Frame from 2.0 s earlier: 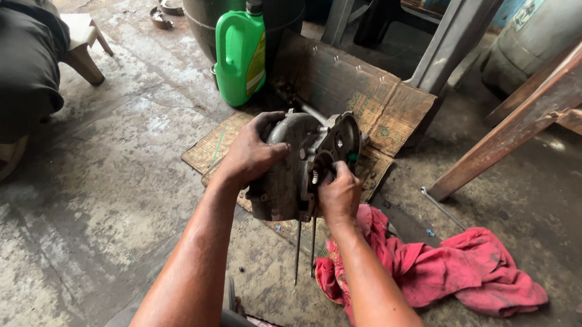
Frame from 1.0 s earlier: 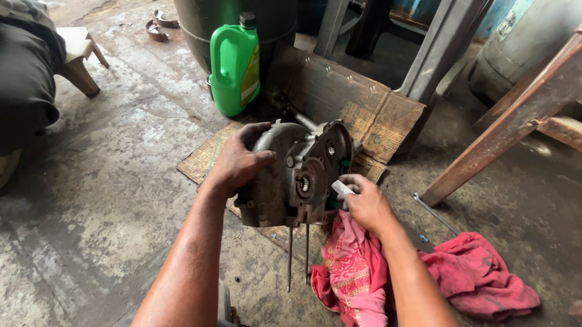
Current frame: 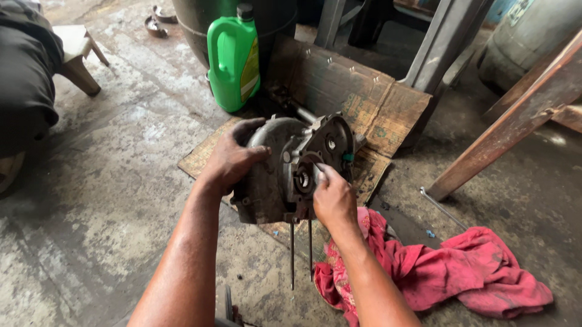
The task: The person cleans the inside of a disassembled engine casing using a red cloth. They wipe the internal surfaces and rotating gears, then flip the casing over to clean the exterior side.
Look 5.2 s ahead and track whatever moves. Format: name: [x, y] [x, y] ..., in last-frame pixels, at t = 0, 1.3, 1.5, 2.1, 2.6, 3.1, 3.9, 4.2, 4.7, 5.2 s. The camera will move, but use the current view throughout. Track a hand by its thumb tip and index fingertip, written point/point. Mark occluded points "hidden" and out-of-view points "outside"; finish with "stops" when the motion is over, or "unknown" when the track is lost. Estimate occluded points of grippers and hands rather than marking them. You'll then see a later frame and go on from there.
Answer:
red cloth: [436, 272] [426, 277] [428, 283] [405, 292] stops
thin grey scraper stick: [319, 173] [379, 254] [381, 239] [335, 220] [370, 248] stops
flat dark sharpening stone: hidden hidden hidden hidden hidden [428, 253] [325, 234] [326, 230] [331, 205] [328, 215]
right hand: [319, 171]/[318, 164] [367, 257]/[369, 250] [373, 241]/[374, 233] [337, 225]/[333, 211] [406, 305]/[423, 303] [422, 272]/[409, 243] [333, 246]/[333, 217] [331, 252]/[335, 239] [342, 225]/[335, 200] [333, 236]/[335, 226]

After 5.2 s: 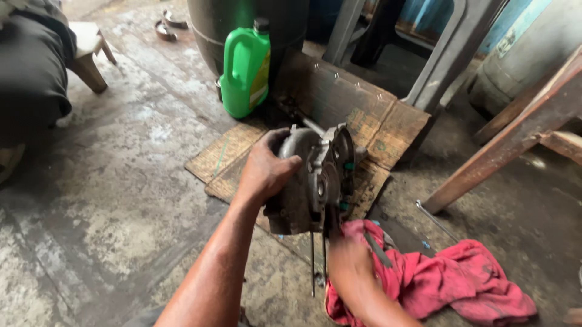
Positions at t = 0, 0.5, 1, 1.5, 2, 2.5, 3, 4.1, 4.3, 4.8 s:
flat dark sharpening stone: [333, 223] [333, 219] [334, 220] [336, 230] [338, 223] [336, 202] [335, 223] [338, 217] [345, 237] [364, 242]
left hand: [298, 158]/[289, 127] [298, 159]/[290, 131] [300, 159]/[292, 129] [302, 160]/[295, 130] [303, 160]/[292, 130] [304, 158]/[292, 129] [304, 162]/[293, 132] [310, 160]/[297, 128] stops
right hand: [337, 243]/[339, 234] [340, 248]/[340, 238] [344, 255]/[343, 252] [342, 244]/[345, 238] [339, 245]/[342, 248] [339, 241]/[342, 243] [343, 248]/[344, 237] [346, 243]/[348, 241] [355, 274]/[352, 247] [358, 240]/[363, 233]

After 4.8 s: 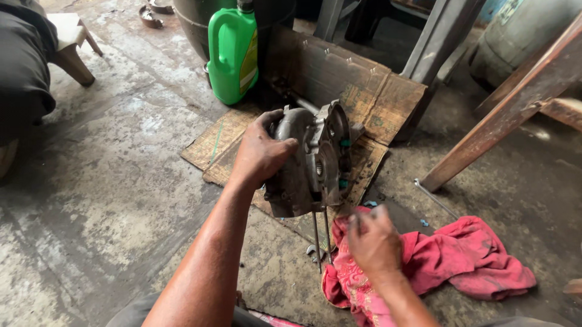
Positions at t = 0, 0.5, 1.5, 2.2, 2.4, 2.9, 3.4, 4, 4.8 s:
grey metal engine casing: [307, 162] [303, 163] [306, 159] [303, 160] [303, 160] [307, 160] [303, 164] [286, 157] [299, 187]
flat dark sharpening stone: [356, 223] [327, 198] [332, 191] [328, 184] [328, 188] [332, 180] [330, 195] [353, 194] [367, 221]
left hand: [294, 142]/[280, 112] [290, 143]/[278, 112] [291, 144]/[277, 111] [292, 140]/[280, 109] [293, 141]/[278, 110] [294, 142]/[279, 110] [295, 143]/[281, 110] [257, 132]/[242, 122] [261, 215]/[248, 208]
right hand: [351, 221]/[355, 214] [326, 223]/[326, 181] [342, 227]/[335, 207] [337, 207]/[334, 178] [341, 209]/[334, 184] [334, 210]/[335, 214] [335, 215]/[336, 218] [356, 204]/[342, 203] [368, 219]/[365, 220]

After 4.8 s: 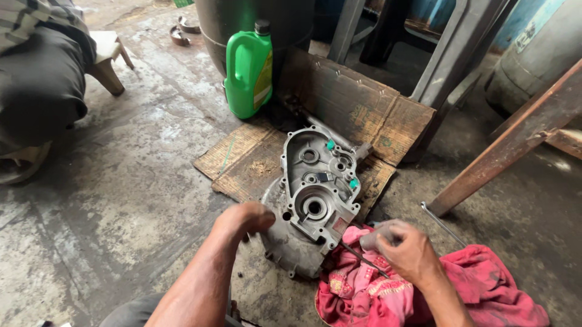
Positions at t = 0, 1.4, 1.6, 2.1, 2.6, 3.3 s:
flat dark sharpening stone: [377, 239] [345, 226] [346, 214] [404, 221] [344, 229] [410, 259]
left hand: [271, 225]/[259, 217] [297, 226]/[286, 170] [294, 229]/[283, 171] [292, 224]/[284, 174] [290, 222]/[283, 173] [267, 188]/[263, 194]
right hand: [379, 238]/[376, 238] [343, 237]/[336, 228] [350, 229]/[345, 221] [396, 223]/[399, 211] [352, 239]/[336, 229] [410, 252]/[407, 247]

